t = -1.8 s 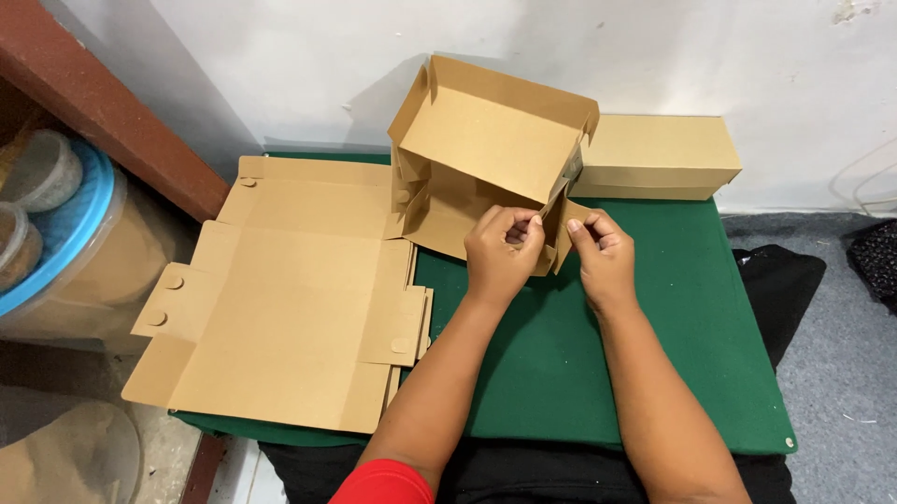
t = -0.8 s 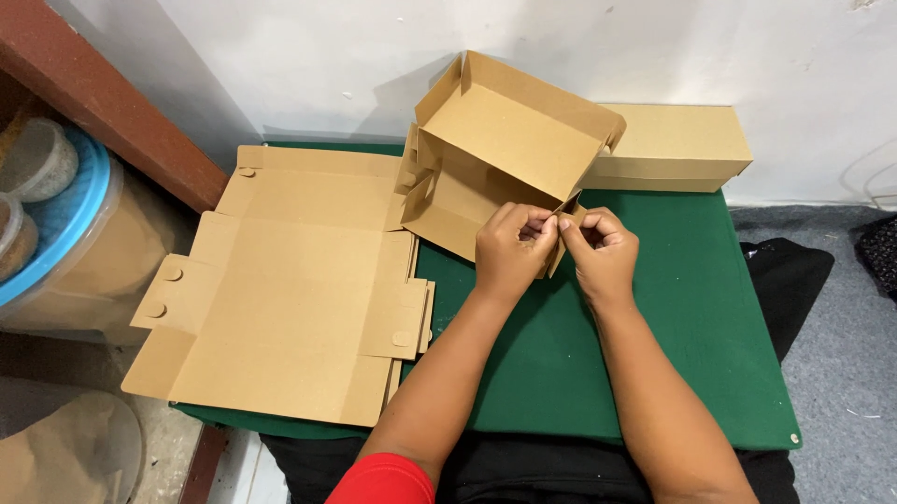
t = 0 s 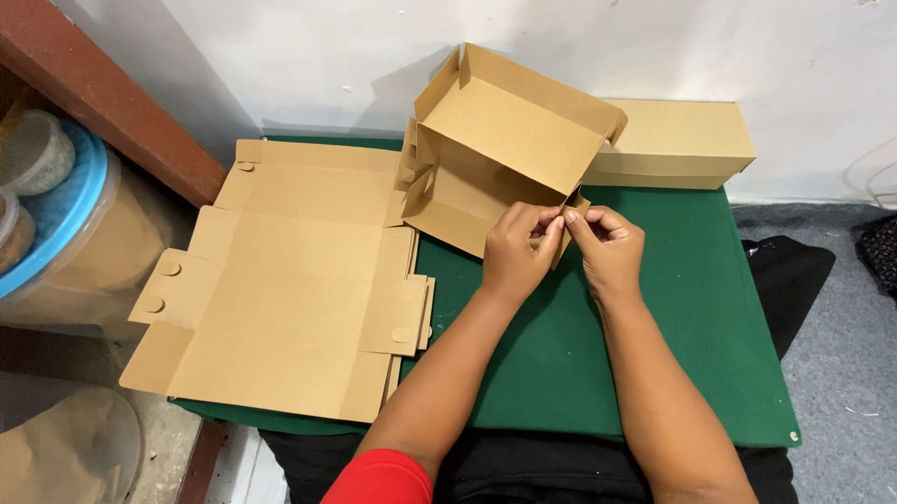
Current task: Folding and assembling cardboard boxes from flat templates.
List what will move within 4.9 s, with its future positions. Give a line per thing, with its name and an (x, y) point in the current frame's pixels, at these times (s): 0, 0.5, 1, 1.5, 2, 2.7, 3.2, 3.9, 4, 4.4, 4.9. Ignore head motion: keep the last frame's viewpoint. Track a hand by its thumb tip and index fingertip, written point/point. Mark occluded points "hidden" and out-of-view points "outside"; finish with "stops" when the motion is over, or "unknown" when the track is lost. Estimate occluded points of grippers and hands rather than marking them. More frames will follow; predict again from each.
brown cardboard box with open lid: (505, 158) (507, 160) (508, 161) (512, 163) (500, 122) (538, 141) (532, 176) (496, 176) (497, 176) (492, 180) (486, 178)
left hand: (559, 221)/(555, 213) (549, 215)/(550, 209) (570, 225)/(565, 205) (574, 235)/(568, 214) (527, 213)/(512, 167) (476, 193)/(501, 186) (502, 207)/(522, 197) (579, 123)/(579, 89) (589, 124)/(579, 75) (580, 145)/(610, 64) (564, 124)/(561, 99)
right hand: (565, 212)/(574, 231) (571, 213)/(574, 218) (571, 214)/(570, 219) (590, 198)/(607, 195) (544, 245)/(542, 216) (690, 204)/(713, 156) (606, 207)/(624, 172) (574, 228)/(581, 180) (570, 228)/(580, 184) (569, 242)/(571, 189) (573, 233)/(574, 182)

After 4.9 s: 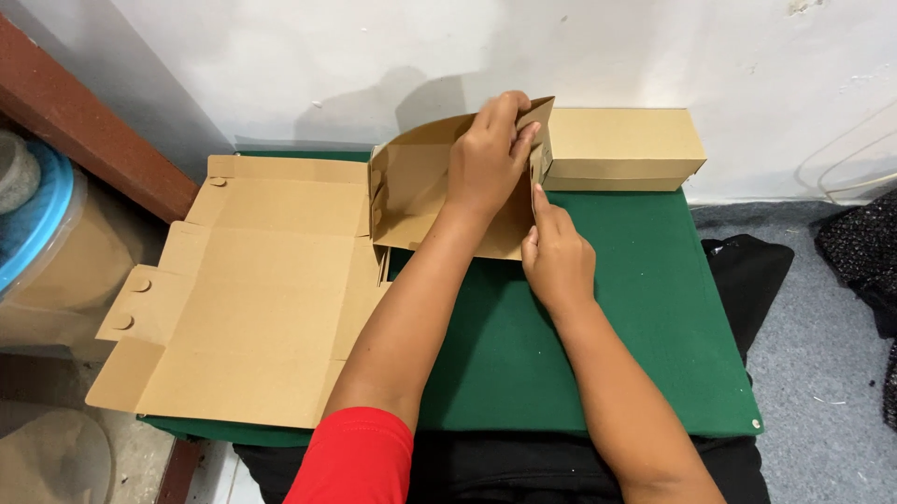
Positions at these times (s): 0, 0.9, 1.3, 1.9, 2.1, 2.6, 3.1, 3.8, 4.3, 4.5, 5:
brown cardboard box with open lid: (455, 182) (458, 181) (455, 169) (475, 184) (457, 193) (459, 189) (472, 201) (478, 151) stops
left hand: (527, 128)/(522, 104) (547, 119)/(531, 147) (513, 97)/(508, 111) (534, 150)/(525, 148) (553, 195)/(526, 171) (542, 206)/(534, 177) (545, 259)/(528, 214) (520, 217)/(520, 218) (521, 219)/(518, 219) stops
right hand: (543, 233)/(541, 184) (537, 234)/(521, 199) (565, 236)/(539, 191) (570, 218)/(564, 200) (552, 222)/(542, 207) (538, 218)/(546, 191) (573, 201)/(563, 225) (563, 202)/(561, 211) (544, 219)/(548, 230) (547, 214)/(549, 230) (538, 219)/(538, 231)

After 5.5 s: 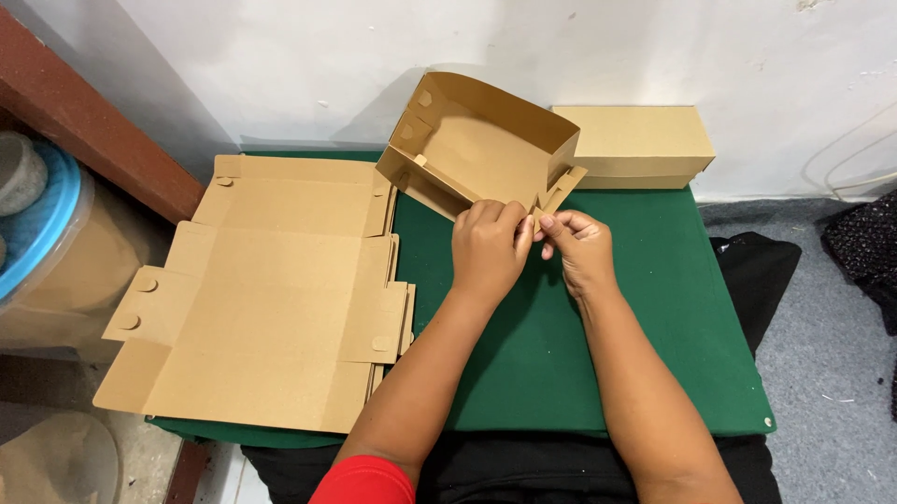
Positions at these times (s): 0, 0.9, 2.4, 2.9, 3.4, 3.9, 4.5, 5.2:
brown cardboard box with open lid: (481, 151) (481, 161) (518, 108) (451, 143) (457, 153) stops
left hand: (527, 219)/(520, 226) (551, 229)/(546, 237) (586, 181)/(583, 187) (484, 207)/(489, 213) (500, 215)/(493, 216) (498, 216)/(491, 219) (509, 218)/(507, 215) (518, 221)/(510, 231)
right hand: (543, 216)/(543, 226) (571, 207)/(577, 194) (597, 202)/(600, 189) (517, 222)/(516, 214) (515, 227)/(517, 226) (508, 227)/(510, 225) (517, 222)/(519, 223) (514, 228)/(517, 230)

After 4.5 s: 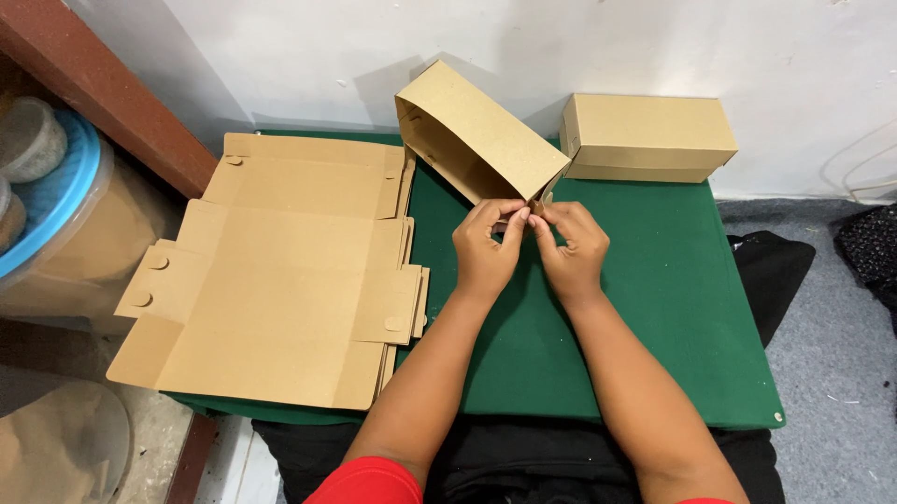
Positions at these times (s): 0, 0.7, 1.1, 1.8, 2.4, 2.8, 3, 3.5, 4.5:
brown cardboard box with open lid: (479, 140) (476, 145) (478, 147) (542, 110) (523, 133) (493, 137) (460, 136) (536, 134) (486, 154)
left hand: (525, 209)/(523, 206) (536, 212)/(526, 221) (535, 211)/(522, 240) (531, 225)/(558, 205) (533, 218)/(534, 180) (554, 223)/(533, 177) (536, 216)/(538, 194) (553, 252)/(575, 225) (578, 170)/(574, 176)
right hand: (532, 213)/(534, 214) (529, 220)/(532, 222) (544, 212)/(568, 170) (611, 214)/(648, 161) (553, 215)/(631, 179) (525, 226)/(599, 193) (524, 232)/(557, 193) (586, 208)/(643, 158) (539, 243)/(572, 201)

